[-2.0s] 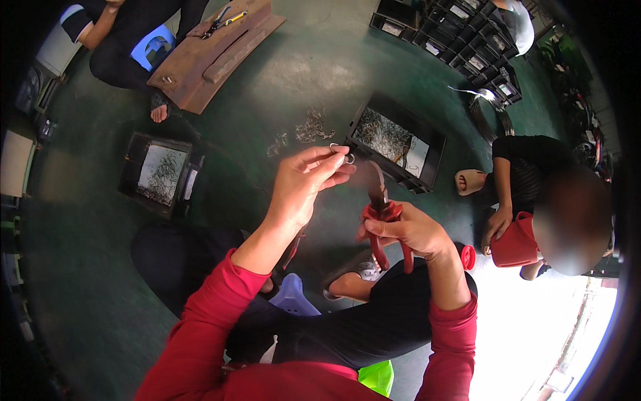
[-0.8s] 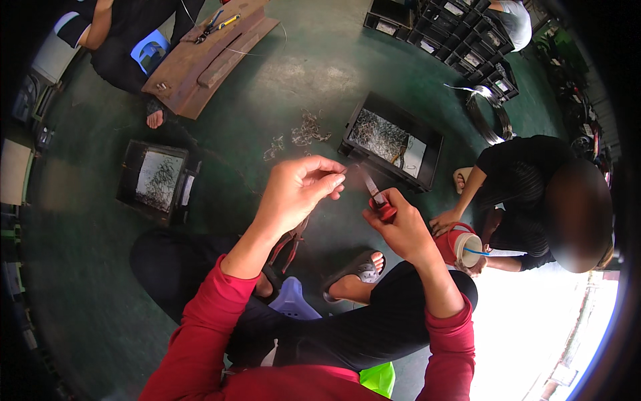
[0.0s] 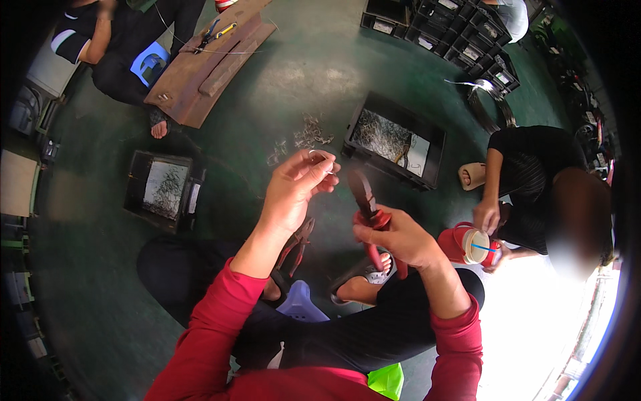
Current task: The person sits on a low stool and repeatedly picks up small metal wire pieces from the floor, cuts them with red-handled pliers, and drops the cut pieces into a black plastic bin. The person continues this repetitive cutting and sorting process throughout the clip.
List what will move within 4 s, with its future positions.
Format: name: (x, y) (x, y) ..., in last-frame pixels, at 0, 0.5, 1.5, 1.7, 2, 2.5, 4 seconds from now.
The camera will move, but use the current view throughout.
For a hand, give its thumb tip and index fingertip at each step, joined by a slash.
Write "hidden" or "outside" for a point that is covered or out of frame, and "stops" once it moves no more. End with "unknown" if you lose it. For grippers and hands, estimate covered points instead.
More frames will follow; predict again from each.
red-handled cutting pliers: (373, 219) (350, 223) (376, 192) (380, 187) (393, 188) (388, 193) (371, 195)
red and black combination pliers: (295, 246) (295, 246) (283, 228) (281, 227) (280, 225) (293, 188) (312, 189)
small bent wire hook: (322, 159) (318, 164) (373, 126) (384, 119) (380, 126) (366, 137) (348, 138)
left hand: (325, 164)/(330, 159) (324, 166)/(325, 158) (293, 258)/(281, 230) (286, 251)/(277, 227) (293, 230)/(295, 223) (302, 210)/(298, 206) (313, 214)/(308, 184)
right hand: (354, 231)/(357, 228) (331, 229)/(327, 235) (362, 193)/(357, 203) (367, 186)/(361, 195) (375, 183)/(373, 200) (367, 200)/(368, 208) (350, 191)/(360, 205)

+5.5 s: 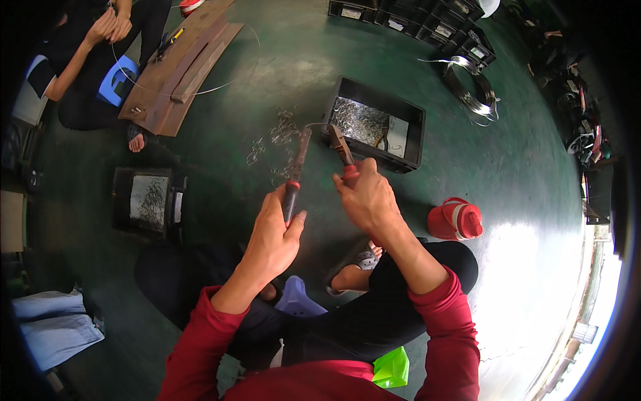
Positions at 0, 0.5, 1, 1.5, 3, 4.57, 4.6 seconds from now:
red-handled cutting pliers: (353, 176) (354, 172) (365, 183) (378, 192) (419, 186) (409, 200) (409, 201)
red and black combination pliers: (292, 188) (296, 191) (302, 197) (297, 229) stops
left hand: (300, 214)/(291, 185) (305, 216)/(294, 193) (308, 218)/(297, 195) (308, 211)/(299, 198) (269, 206)/(269, 203) (289, 173)/(284, 173) (290, 176)/(286, 175)
right hand: (337, 177)/(362, 173) (348, 177)/(367, 166) (350, 167)/(345, 185) (366, 187)/(355, 204) (409, 193)/(398, 168) (395, 214)/(394, 187) (393, 215)/(393, 187)

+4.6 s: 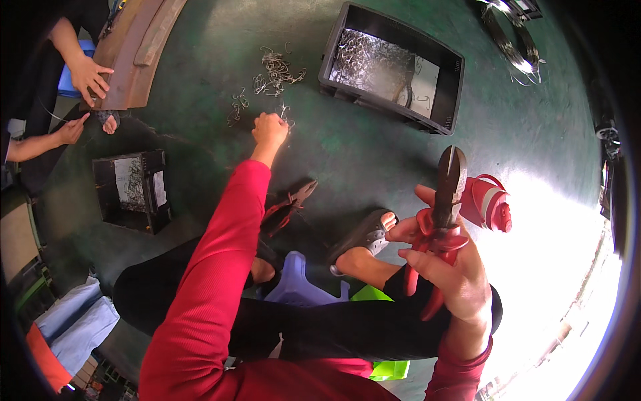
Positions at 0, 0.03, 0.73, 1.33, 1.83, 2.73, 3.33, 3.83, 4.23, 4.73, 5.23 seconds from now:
red-handled cutting pliers: (440, 231) (440, 231) (428, 239) (428, 233) (429, 239) (435, 237) (430, 236) (389, 250) (338, 271) (288, 301) (323, 281)
tangled bunch of wire hooks: (277, 72) (277, 72) (281, 105) (300, 130) (274, 132) stops
small bent wire hook: hidden hidden hidden hidden hidden hidden hidden (280, 146) (181, 223) (184, 244) (226, 200)
left hand: (284, 124)/(279, 123) (286, 127)/(282, 125) (271, 115)/(266, 107) (275, 119)/(280, 114) (236, 117)/(247, 107) (312, 106)/(313, 102) (323, 133)/(320, 129) (280, 151)/(295, 134) (178, 233)/(177, 209) (162, 255)/(156, 248) (154, 265)/(151, 230)
right hand: (415, 258)/(422, 195) (412, 257)/(420, 195) (405, 263)/(413, 198) (400, 262)/(407, 197) (405, 257)/(415, 193) (407, 256)/(417, 193) (404, 257)/(415, 191) (363, 276)/(360, 216) (315, 293)/(305, 253) (268, 321)/(259, 282) (298, 296)/(299, 265)

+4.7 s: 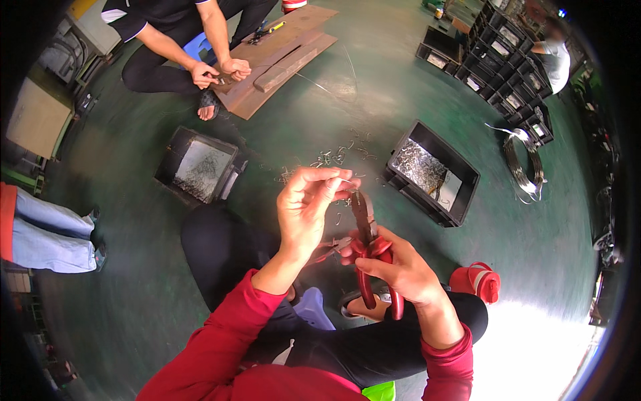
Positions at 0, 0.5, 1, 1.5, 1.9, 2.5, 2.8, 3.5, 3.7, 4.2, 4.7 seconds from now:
red-handled cutting pliers: (373, 251) (393, 247) (391, 246) (392, 245) (394, 244) (396, 262) (398, 267) (408, 267) (408, 267) (405, 262) (413, 264)
small bent wire hook: (346, 183) (361, 183) (353, 199) (357, 203) (359, 203) (366, 218) (368, 223) (378, 230) (378, 230) (379, 229) (365, 220)
left hand: (333, 180)/(335, 173) (329, 180)/(342, 163) (346, 206)/(357, 202) (346, 207)/(360, 201) (348, 207)/(363, 202) (356, 217)/(378, 214) (357, 223)/(381, 221) (366, 235)/(389, 230) (365, 235)/(389, 229) (364, 235)/(386, 224) (361, 226)/(371, 220)
right hand: (357, 260)/(352, 241) (375, 254)/(376, 241) (375, 254)/(379, 237) (387, 244)/(387, 225) (394, 244)/(393, 220) (382, 278)/(384, 255) (384, 282)/(387, 264) (389, 272)/(390, 260) (389, 269)/(389, 255) (388, 259)/(389, 244) (397, 278)/(398, 254)

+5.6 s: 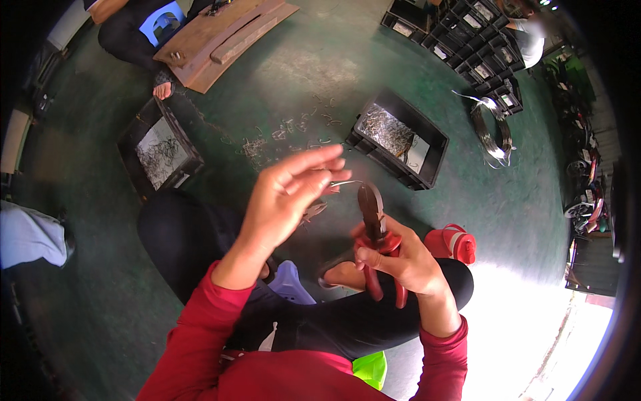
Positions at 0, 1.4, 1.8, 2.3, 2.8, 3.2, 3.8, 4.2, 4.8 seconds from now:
red-handled cutting pliers: (380, 244) (393, 233) (409, 235) (414, 243) (410, 238) (397, 239) (367, 247) (388, 249) (391, 251)
small bent wire hook: (346, 182) (362, 190) (366, 149) hidden hidden hidden hidden hidden hidden
small bent wire hook: hidden hidden hidden hidden hidden (359, 151) (342, 182) (352, 188) (352, 208)
left hand: (325, 170)/(338, 149) (347, 204)/(371, 184) (363, 152)/(365, 152) (338, 157)/(335, 155) (332, 161)/(329, 159) (361, 152)/(361, 150) (337, 184)/(340, 177) (324, 173)/(340, 171) (339, 211)/(359, 209)
right hand: (357, 253)/(355, 236) (372, 234)/(374, 221) (400, 244)/(405, 218) (409, 247)/(415, 225) (406, 243)/(412, 222) (381, 246)/(384, 233) (350, 254)/(344, 238) (370, 260)/(372, 244) (373, 256)/(376, 245)

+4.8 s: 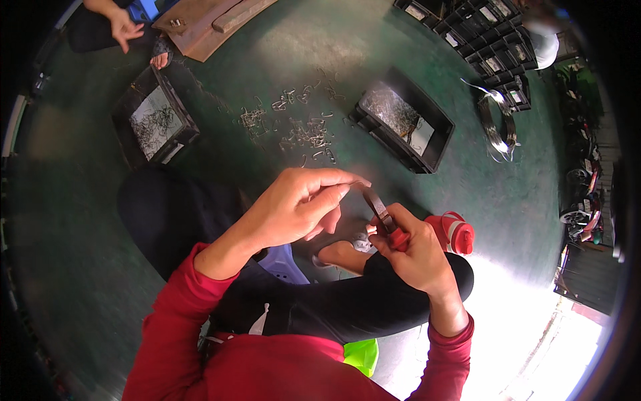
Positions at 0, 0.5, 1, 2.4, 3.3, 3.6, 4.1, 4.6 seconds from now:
red-handled cutting pliers: (395, 235) (394, 233) (392, 243) (391, 252) (394, 247) (395, 248) (390, 256) (389, 256)
small bent wire hook: (357, 184) (355, 185) (359, 198) (360, 211) (364, 206) (362, 203) (359, 215) (358, 212)
left hand: (343, 187)/(364, 186) (342, 189)/(363, 188) (347, 201)/(373, 196) (344, 216)/(376, 211) (353, 222)/(361, 213) (346, 207)/(364, 197) (352, 221)/(378, 219) (350, 218)/(377, 218)
right hand: (375, 239)/(378, 227) (390, 228)/(392, 212) (368, 256)/(370, 235) (370, 267)/(368, 242) (375, 246)/(379, 235) (373, 252)/(374, 235) (370, 271)/(371, 247) (371, 271)/(370, 249)

